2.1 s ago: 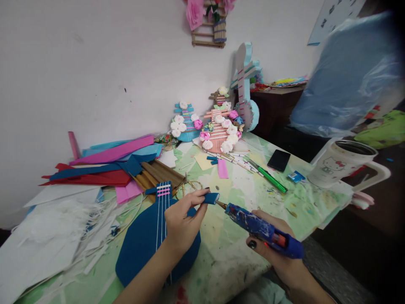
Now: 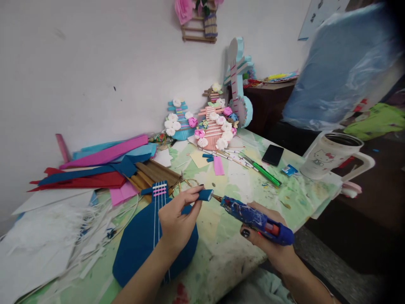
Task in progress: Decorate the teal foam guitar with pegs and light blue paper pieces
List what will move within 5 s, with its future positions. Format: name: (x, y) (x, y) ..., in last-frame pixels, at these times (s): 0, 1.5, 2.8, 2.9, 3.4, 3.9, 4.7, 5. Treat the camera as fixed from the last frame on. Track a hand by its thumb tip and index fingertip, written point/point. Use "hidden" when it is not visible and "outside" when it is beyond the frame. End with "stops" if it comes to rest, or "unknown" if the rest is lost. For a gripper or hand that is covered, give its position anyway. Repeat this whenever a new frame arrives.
blue hot glue gun: (256, 220) (260, 221) (260, 222) (260, 223) (260, 230) stops
right hand: (241, 230)/(246, 229) (244, 229)/(247, 228) (243, 229)/(250, 230) (243, 230)/(251, 232) (241, 237)/(251, 241) (242, 237)/(253, 244) (243, 235)/(255, 241) (244, 234)/(251, 235)

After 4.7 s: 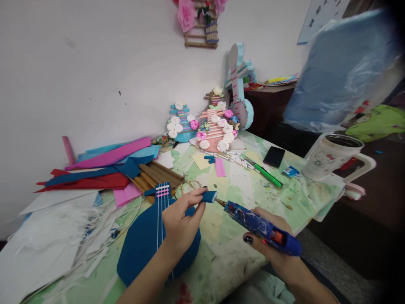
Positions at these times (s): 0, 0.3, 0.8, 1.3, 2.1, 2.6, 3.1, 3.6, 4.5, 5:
blue hot glue gun: (261, 227) (261, 226) (261, 225) (261, 224) (263, 223) (263, 224) (261, 225) (263, 226) (250, 196) hidden
small teal rectangular peg: (209, 197) (209, 196) (209, 197) (209, 197) (208, 196) (209, 197) (209, 197) (209, 197) (201, 191) (210, 207)
left hand: (202, 202)/(203, 202) (202, 201)/(203, 202) (202, 203)/(202, 203) (203, 202)/(203, 202) (202, 201)/(202, 202) (202, 201)/(203, 202) (202, 201)/(203, 202) (202, 201)/(203, 202) (197, 196)/(196, 197) (198, 200)/(207, 204)
right hand: (245, 233)/(257, 240) (246, 233)/(252, 234) (246, 228)/(257, 235) (244, 226)/(258, 232) (246, 227)/(254, 233) (246, 228)/(251, 232) (246, 230)/(251, 233) (247, 230)/(250, 233) (245, 202)/(252, 200) (226, 191)/(219, 197)

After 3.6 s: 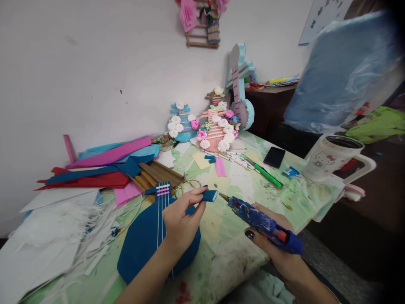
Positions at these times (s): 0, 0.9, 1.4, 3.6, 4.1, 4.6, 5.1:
blue hot glue gun: (263, 225) (250, 196) hidden (247, 193) stops
small teal rectangular peg: (210, 196) (202, 191) (211, 206) (194, 145) (195, 140) (202, 138) (198, 140)
teal foam guitar: (158, 238) (158, 238) (158, 238) (164, 236) (181, 204) (183, 192) (183, 192)
left hand: (202, 200)/(204, 202) (198, 195)/(197, 196) (199, 199)/(207, 203) (156, 204)/(145, 215) (162, 182)/(157, 189) (168, 179)/(160, 187) (169, 180)/(160, 188)
right hand: (247, 229)/(251, 232) (245, 201)/(252, 200) (227, 191)/(220, 196) (199, 145)/(200, 139) (199, 140)/(201, 136) (203, 137)/(202, 138) (199, 139)/(198, 140)

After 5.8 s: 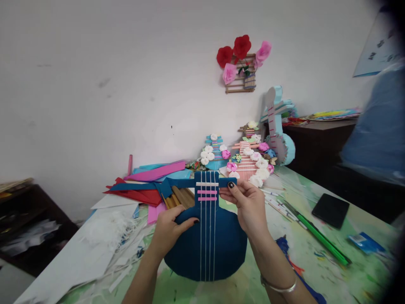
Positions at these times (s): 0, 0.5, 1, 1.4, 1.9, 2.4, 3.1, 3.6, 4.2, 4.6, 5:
small teal rectangular peg: (228, 182) (228, 183) (223, 184) (217, 188) (214, 195) (214, 194) (215, 194) (214, 194) (218, 196) stops
teal foam guitar: (207, 235) (207, 234) (205, 230) (203, 231) (203, 234) (203, 234) (202, 235) (202, 234) (202, 235) (202, 234) (198, 235)
left hand: (196, 216)/(185, 222) (195, 217)/(185, 224) (196, 217)/(188, 221) (192, 217)/(192, 216) (197, 214)/(193, 208) (197, 213)/(194, 205) (197, 213)/(194, 204) (197, 213)/(194, 206) (200, 215)/(196, 208) (199, 217)/(198, 208) (171, 204)/(170, 195)
right hand: (229, 183)/(229, 182) (229, 184)/(228, 183) (225, 185)/(224, 185) (217, 189)/(218, 188) (211, 197)/(212, 194) (211, 198)/(211, 194) (212, 198)/(212, 194) (212, 197)/(213, 192) (220, 197)/(212, 191) (221, 195)/(213, 192) (218, 197)/(210, 192)

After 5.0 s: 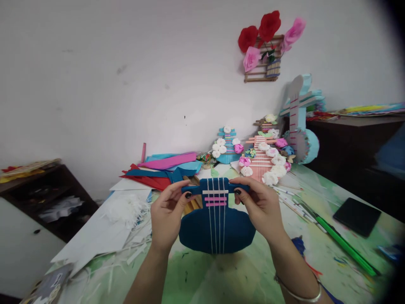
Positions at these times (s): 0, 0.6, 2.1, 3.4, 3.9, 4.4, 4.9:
left hand: (190, 191)/(188, 182) (195, 199)/(194, 193) (193, 197)/(192, 192) (194, 197)/(192, 192) (193, 197)/(192, 191) (204, 206)/(193, 177) (205, 207)/(206, 202)
right hand: (238, 189)/(230, 183) (239, 191)/(231, 187) (238, 191)/(230, 188) (238, 192)/(230, 189) (238, 192)/(230, 189) (237, 191)/(235, 177) (242, 184)/(239, 179)

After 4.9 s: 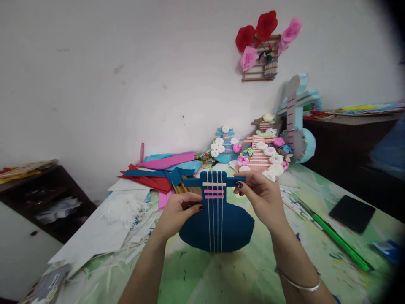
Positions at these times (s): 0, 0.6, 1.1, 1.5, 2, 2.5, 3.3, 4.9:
small teal rectangular peg: (236, 182) (235, 180) (231, 176) (225, 170) (220, 169) (217, 168) (191, 154) (176, 149)
teal foam guitar: (216, 220) (216, 220) (214, 218) (211, 216) (209, 215) (208, 214) (198, 204) (189, 201)
left hand: (203, 206)/(204, 201) (202, 205)/(203, 199) (201, 203)/(202, 197) (200, 199)/(200, 194) (197, 197)/(197, 192) (196, 195)/(195, 191) (181, 187)/(177, 183) (167, 185)/(163, 181)
right hand: (238, 182)/(236, 177) (239, 182)/(240, 172) (227, 192)/(226, 193) (220, 194)/(219, 196) (224, 191)/(223, 193) (220, 194)/(218, 197) (216, 196)/(215, 199) (260, 175)/(262, 177)

